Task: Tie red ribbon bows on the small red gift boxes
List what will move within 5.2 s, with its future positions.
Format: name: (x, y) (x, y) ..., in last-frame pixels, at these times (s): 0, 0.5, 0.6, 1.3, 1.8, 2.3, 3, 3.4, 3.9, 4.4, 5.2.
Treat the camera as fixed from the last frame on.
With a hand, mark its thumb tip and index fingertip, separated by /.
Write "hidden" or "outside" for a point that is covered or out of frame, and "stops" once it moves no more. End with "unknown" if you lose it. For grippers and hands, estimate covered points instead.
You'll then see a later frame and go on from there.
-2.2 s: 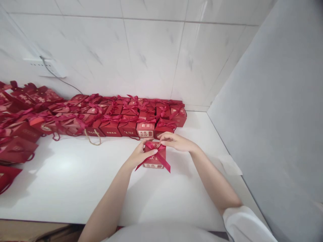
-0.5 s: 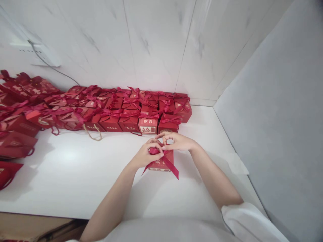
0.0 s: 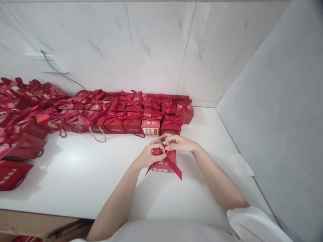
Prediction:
red gift box with white label and ribbon bow: (164, 159) (164, 158) (164, 158) (166, 147) (165, 143) (165, 142) (166, 143) (166, 143) (166, 145) (166, 142) (165, 143)
right hand: (165, 150)/(170, 149) (182, 139)/(170, 133) (187, 147)/(175, 134) (185, 154)/(176, 135) (173, 153)/(174, 137) (173, 153)/(174, 136) (174, 153)/(175, 135) (174, 154)/(175, 135) (174, 159)/(179, 135) (174, 161)/(179, 140) (172, 160)/(174, 134)

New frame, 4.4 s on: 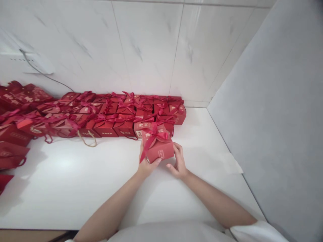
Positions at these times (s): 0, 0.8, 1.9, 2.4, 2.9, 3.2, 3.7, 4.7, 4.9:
red gift box with white label and ribbon bow: (158, 145) (158, 146) (138, 138) (120, 131) (159, 148) (159, 146) (155, 147) (156, 150) (156, 151)
left hand: (159, 158)/(149, 140) (149, 153)/(149, 138) (122, 146)/(137, 141) (108, 144)/(130, 134) (156, 163)/(149, 140) (155, 158)/(145, 135) (147, 147)/(143, 133) (151, 152)/(151, 147) (150, 153)/(149, 153)
right hand: (167, 165)/(172, 143) (165, 164)/(167, 137) (165, 156)/(166, 144) (163, 155)/(161, 149) (164, 155)/(162, 150) (171, 146)/(165, 146) (172, 150)/(170, 138) (157, 178)/(155, 173) (167, 176)/(159, 171)

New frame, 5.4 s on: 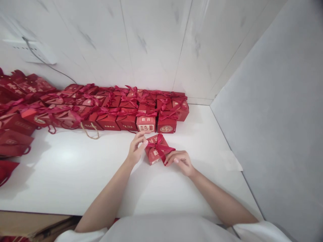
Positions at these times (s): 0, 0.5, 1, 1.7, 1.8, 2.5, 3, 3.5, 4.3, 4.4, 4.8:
left hand: (148, 141)/(145, 147) (153, 141)/(150, 136) (156, 145)/(152, 135) (158, 147)/(154, 136) (158, 147)/(154, 136) (159, 147)/(155, 136) (159, 148)/(155, 137) (149, 143)/(151, 135) (151, 158)/(151, 136) (150, 158)/(151, 135) (151, 157)/(152, 132)
right hand: (173, 159)/(167, 167) (158, 170)/(161, 178) (167, 167)/(170, 173) (170, 152)/(162, 143) (170, 153)/(162, 142) (167, 157)/(164, 142) (169, 149)/(164, 141) (170, 151)/(165, 141) (168, 151)/(171, 134) (163, 157)/(170, 133) (164, 157)/(169, 133)

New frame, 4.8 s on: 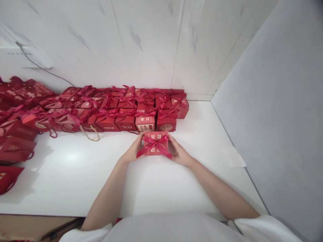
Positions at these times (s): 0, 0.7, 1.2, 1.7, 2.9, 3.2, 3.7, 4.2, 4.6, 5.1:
red gift box with white label and ribbon bow: (156, 144) (160, 140) (163, 139) (156, 137) (142, 130) (161, 138) (165, 149) (147, 158) (151, 158) (151, 158)
left hand: (151, 157)/(151, 132) (153, 149)/(153, 134) (154, 147)/(154, 134) (162, 156)/(156, 135) (127, 135)/(149, 132) (154, 155)/(151, 133) (157, 156)/(158, 133) (129, 132)/(129, 129) (156, 179)/(154, 141) (161, 154)/(152, 138)
right hand: (164, 156)/(168, 132) (169, 152)/(167, 133) (170, 151)/(173, 132) (163, 159)/(172, 144) (166, 155)/(166, 141) (181, 136)/(169, 132) (178, 135)/(168, 135) (176, 138)/(171, 149) (172, 140)/(168, 147) (172, 141)/(167, 147)

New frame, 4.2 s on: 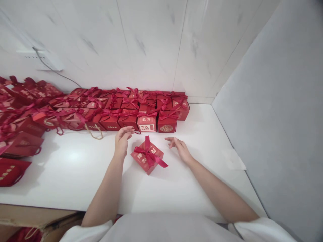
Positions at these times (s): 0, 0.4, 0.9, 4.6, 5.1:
left hand: (131, 131)/(131, 128) (155, 176)/(154, 140) (161, 152)/(153, 137) unknown
right hand: (176, 138)/(171, 149) (172, 140)/(168, 147) (172, 141)/(167, 148) (167, 150)/(166, 155) (162, 115)/(163, 111)

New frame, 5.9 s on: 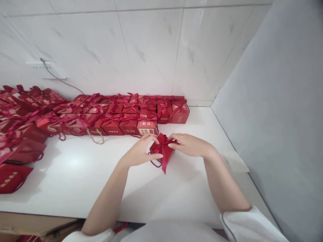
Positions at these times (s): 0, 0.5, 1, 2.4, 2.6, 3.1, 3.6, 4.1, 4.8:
red gift box with round gold emblem and cord handle: (163, 151) (160, 150) (158, 151) (154, 149) (154, 149) (154, 149) (156, 150) stops
left hand: (161, 156)/(158, 146) (151, 153)/(153, 150) (150, 144)/(146, 149) (150, 143)/(143, 143) (147, 139)/(143, 140) (152, 144)/(151, 145) (153, 146)/(152, 147) stops
right hand: (170, 144)/(169, 144) (168, 166)/(170, 165) (164, 164)/(168, 165) (160, 180)/(164, 186) (168, 160)/(169, 162) (164, 149)/(164, 148) (172, 142)/(166, 149) (166, 141)/(163, 140) (160, 152)/(158, 141)

